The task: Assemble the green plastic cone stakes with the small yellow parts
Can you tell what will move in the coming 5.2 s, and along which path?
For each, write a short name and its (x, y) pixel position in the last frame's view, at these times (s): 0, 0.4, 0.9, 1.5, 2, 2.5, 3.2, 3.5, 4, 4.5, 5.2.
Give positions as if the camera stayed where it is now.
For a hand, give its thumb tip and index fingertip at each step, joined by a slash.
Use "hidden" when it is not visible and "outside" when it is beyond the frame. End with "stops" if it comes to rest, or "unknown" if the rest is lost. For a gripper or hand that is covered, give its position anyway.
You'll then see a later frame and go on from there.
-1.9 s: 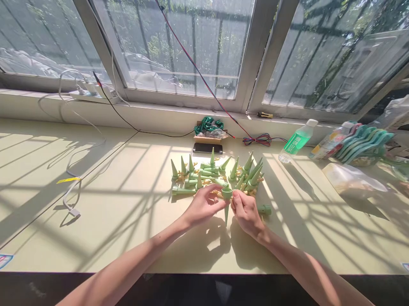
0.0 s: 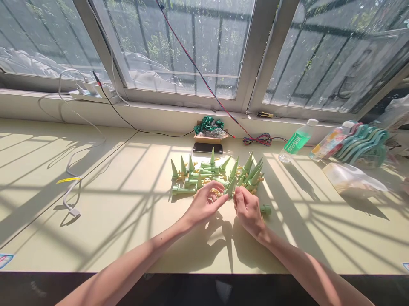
green plastic cone stake: (231, 188) (224, 196) (226, 199) (225, 195) (227, 193) (231, 189) (226, 199) (227, 200) (228, 191) (227, 195) (230, 190)
left hand: (229, 196)/(226, 193) (226, 188)/(223, 213) (232, 202)/(225, 195) (222, 185)/(223, 213) (231, 200)/(227, 201) (228, 192)/(225, 193) (227, 191)/(222, 204) (230, 202)/(226, 192) (223, 184)/(223, 208) (225, 188)/(228, 203) (229, 195)/(227, 192)

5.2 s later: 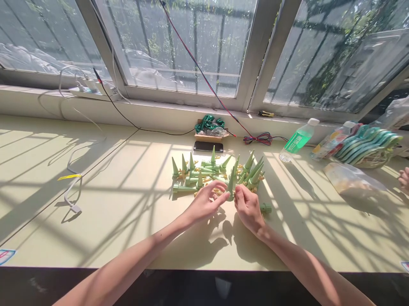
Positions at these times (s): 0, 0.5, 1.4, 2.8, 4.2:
green plastic cone stake: (231, 188) (225, 194) (230, 192) (230, 187) (227, 196)
left hand: (230, 194)/(227, 191) (226, 185)/(222, 211) (227, 186)/(226, 198) (226, 185)/(221, 207) (230, 201)/(226, 195)

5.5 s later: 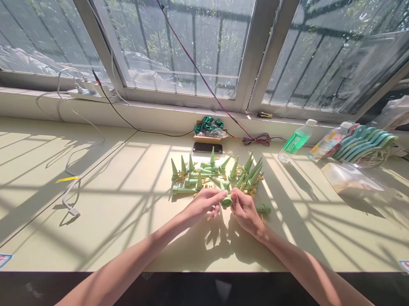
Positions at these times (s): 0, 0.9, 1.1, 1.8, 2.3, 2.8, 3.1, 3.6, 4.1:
green plastic cone stake: (227, 200) (229, 191) (226, 199) (225, 200) (226, 198) (231, 194) (227, 200) (227, 196) (229, 193)
left hand: (229, 193)/(225, 207) (226, 188)/(223, 199) (227, 189)/(225, 212) (233, 202)/(226, 196) (230, 202)/(230, 195) (227, 189)/(224, 201) (229, 192)/(228, 208) (230, 206)/(230, 202) (227, 192)/(224, 194)

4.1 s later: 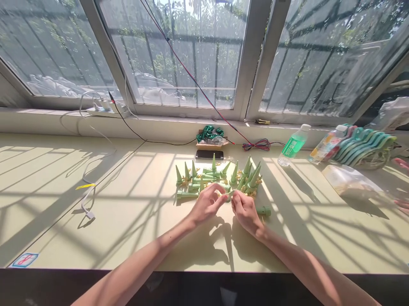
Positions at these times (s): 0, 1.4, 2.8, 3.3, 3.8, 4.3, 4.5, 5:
left hand: (227, 194)/(225, 197) (225, 193)/(225, 198) (233, 209)/(230, 199) (232, 210)/(229, 196) (230, 205)/(228, 199) (229, 202)/(232, 198) (230, 203)/(230, 192) (226, 190)/(224, 206)

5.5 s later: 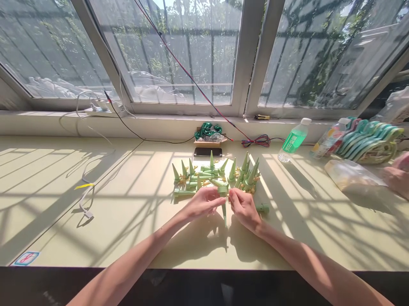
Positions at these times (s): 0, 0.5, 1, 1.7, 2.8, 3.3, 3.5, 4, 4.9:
green plastic cone stake: (223, 198) (224, 190) (221, 195) (223, 192) (222, 197) (222, 197) (223, 196) stops
left hand: (228, 200)/(221, 203) (226, 195)/(222, 194) (221, 186)/(223, 205) (228, 200)/(228, 195) (224, 193)/(219, 207) (228, 204)/(220, 206) (230, 205)/(223, 205) (221, 186)/(221, 201) (229, 204)/(224, 202)

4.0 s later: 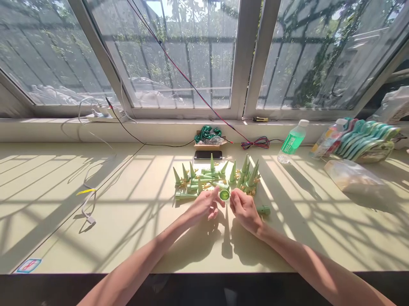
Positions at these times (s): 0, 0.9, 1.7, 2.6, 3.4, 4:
left hand: (222, 188)/(222, 203) (230, 206)/(226, 205) (225, 191)/(225, 209) (230, 204)/(227, 194) (224, 192)/(227, 208) (230, 206)/(228, 207)

